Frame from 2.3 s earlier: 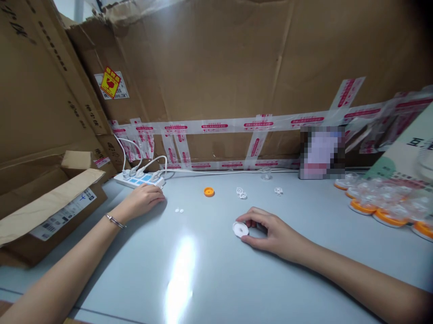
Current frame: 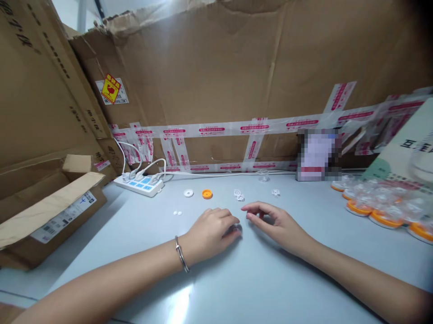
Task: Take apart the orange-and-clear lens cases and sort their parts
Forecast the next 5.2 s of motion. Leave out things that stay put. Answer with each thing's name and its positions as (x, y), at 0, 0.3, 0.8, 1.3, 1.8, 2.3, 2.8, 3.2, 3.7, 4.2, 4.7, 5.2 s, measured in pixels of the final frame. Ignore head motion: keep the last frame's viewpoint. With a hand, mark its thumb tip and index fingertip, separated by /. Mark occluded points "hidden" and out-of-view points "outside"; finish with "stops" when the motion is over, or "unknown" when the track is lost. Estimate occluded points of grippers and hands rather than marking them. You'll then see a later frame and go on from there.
small white disc: (239, 227) (238, 230) (236, 231) (236, 231) (236, 231) (239, 232) (159, 213) (163, 213) (169, 191) stops
pair of tiny white pads: (177, 212) (177, 212) (177, 212) (179, 211) (205, 226) stops
left hand: (239, 234)/(239, 228) (237, 234)/(239, 229) (174, 237)/(182, 236) (179, 212)/(181, 212) (204, 226)/(208, 228) (239, 234)/(245, 236) (159, 211)/(159, 214) (162, 212)/(163, 214) (168, 192)/(168, 194) (163, 201)/(163, 203) (163, 213)/(163, 215) (171, 205)/(170, 207)
right hand: (247, 214)/(242, 212) (246, 215)/(242, 214) (244, 216)/(240, 217) (245, 216)/(241, 219) (245, 215)/(242, 219) (246, 215)/(242, 219) (244, 215)/(242, 220) (244, 216)/(242, 221) (245, 216)/(242, 221) (245, 215)/(242, 219) (317, 194)/(310, 191) (356, 202)/(363, 195)

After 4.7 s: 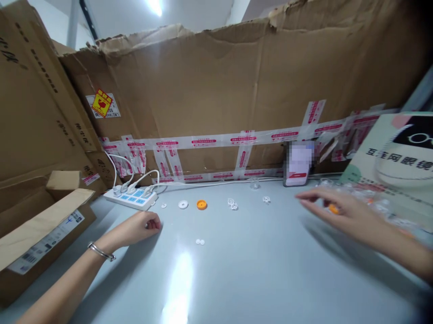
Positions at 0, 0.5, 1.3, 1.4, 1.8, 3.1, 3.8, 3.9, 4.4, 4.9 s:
orange lens case cap: (336, 209) (339, 210) (248, 240) (247, 239) (245, 239) (243, 247) (242, 252) (242, 251) (242, 252) (244, 255)
clear lens case cover: hidden (342, 201) (249, 231) (248, 229) (245, 230) (245, 241) (244, 243) (243, 243) (244, 245) (257, 194)
white lens basket stem: hidden hidden (248, 232) (247, 230) (245, 230) (244, 240) (244, 244) (243, 244) (244, 246) (244, 248)
left hand: (157, 229)/(158, 231) (167, 221)/(165, 223) (197, 238)/(202, 236) (191, 230)/(195, 230) (197, 214)/(198, 208) (246, 260)/(241, 251) (248, 262)/(249, 253) (247, 261)/(248, 252) (250, 265)/(243, 258) (254, 270)/(246, 251)
right hand: (303, 203)/(297, 200) (337, 207)/(341, 200) (248, 237)/(246, 230) (248, 238)/(243, 229) (245, 239)/(242, 230) (239, 252)/(248, 245) (244, 253)/(238, 247) (242, 253)/(238, 241) (241, 253)/(243, 248) (259, 198)/(257, 187)

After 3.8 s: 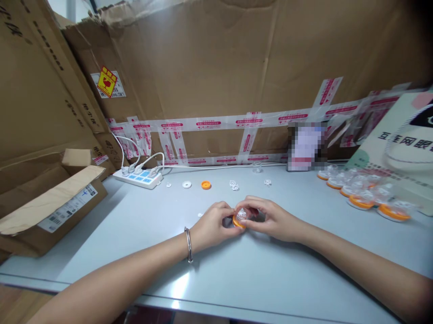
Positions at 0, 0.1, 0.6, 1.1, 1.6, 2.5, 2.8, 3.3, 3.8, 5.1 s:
clear lens case cover: (242, 213) (241, 213) (242, 214) (257, 170) (247, 165) (248, 168) stops
white lens basket stem: (242, 215) (241, 215) (241, 217) (242, 219) (241, 217) (241, 218) (241, 216) (249, 199) (245, 195) (238, 202)
left hand: (244, 230)/(246, 223) (243, 230)/(245, 223) (245, 233)/(239, 227) (249, 236)/(243, 222) (248, 235)/(244, 221) (248, 236)/(244, 221) (249, 233)/(244, 224) (247, 234)/(244, 221) (243, 222)/(243, 204) (236, 206)/(241, 202)
right hand: (241, 221)/(236, 218) (239, 222)/(236, 213) (238, 222)/(240, 218) (259, 173)/(258, 165) (246, 169)/(243, 164) (246, 181)/(244, 180) (241, 224)/(238, 218) (248, 207)/(244, 205) (244, 201)/(240, 190) (240, 199)/(232, 198)

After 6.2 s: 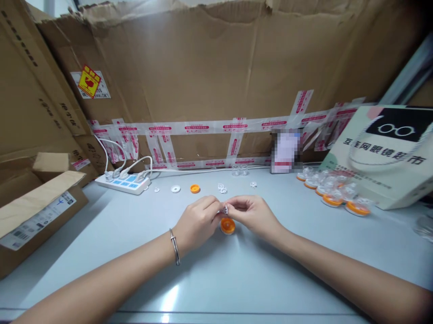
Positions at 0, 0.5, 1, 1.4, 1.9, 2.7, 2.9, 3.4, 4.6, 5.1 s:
white lens basket stem: (225, 210) (222, 204) (226, 211) (229, 211) (223, 206) (210, 196) (209, 195) (210, 198) (224, 209) (224, 212)
white lens basket lid: hidden hidden hidden hidden (224, 206) (236, 197) (236, 187) (230, 188) stops
left hand: (224, 212)/(226, 212) (219, 206)/(220, 209) (224, 215)/(224, 218) (225, 214)/(226, 216) (223, 213)/(223, 207) (215, 206)/(216, 200) (211, 201)/(214, 193) (212, 202)/(209, 198) (221, 213)/(224, 209) (219, 214)/(223, 210)
right hand: (225, 210)/(219, 211) (220, 204)/(216, 204) (226, 213)/(218, 213) (226, 211)/(219, 213) (222, 208)/(222, 207) (233, 197)/(239, 199) (235, 187)/(236, 187) (229, 185)/(231, 186) (224, 211)/(217, 207) (224, 212)/(218, 211)

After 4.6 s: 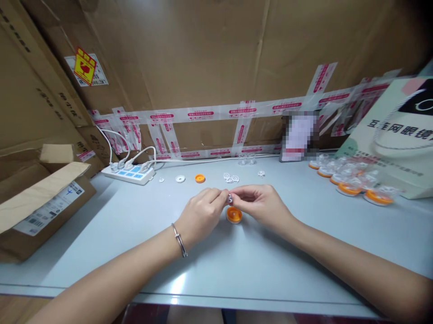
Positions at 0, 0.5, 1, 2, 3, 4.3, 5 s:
white lens basket stem: (229, 198) (229, 201) (230, 199) (216, 185) (223, 190) (271, 174) (270, 173)
white lens basket lid: (231, 198) (230, 200) (231, 199) (242, 175) hidden (232, 184) (232, 184)
left hand: (226, 202)/(229, 198) (225, 203)/(229, 199) (225, 204)/(230, 198) (218, 193)/(219, 188) (221, 197)/(225, 187) (221, 201)/(232, 193) (236, 230)/(233, 195)
right hand: (230, 200)/(222, 196) (229, 201)/(224, 200) (229, 199)/(226, 200) (243, 175)/(242, 176) (221, 198)/(220, 194) (271, 172)/(274, 178) (243, 229)/(239, 208)

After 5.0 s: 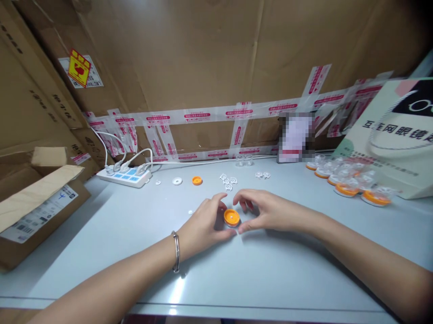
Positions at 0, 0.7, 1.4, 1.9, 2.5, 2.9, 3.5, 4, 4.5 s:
orange lens case cap: (231, 217) (237, 213) (229, 202) (199, 189) (207, 180) stops
left hand: (233, 234)/(230, 198) (232, 232)/(233, 203) (223, 208)/(229, 209) (197, 193)/(199, 193) (206, 182)/(210, 183) (228, 222)/(231, 223) (227, 219)/(228, 223) (228, 221)/(224, 223) (185, 206)/(185, 209)
right hand: (240, 233)/(236, 211) (241, 222)/(236, 213) (238, 211)/(225, 190) (243, 196)/(234, 190) (243, 203)/(237, 200) (236, 236)/(234, 217) (233, 232)/(233, 222) (235, 232)/(233, 222) (237, 229)/(231, 219)

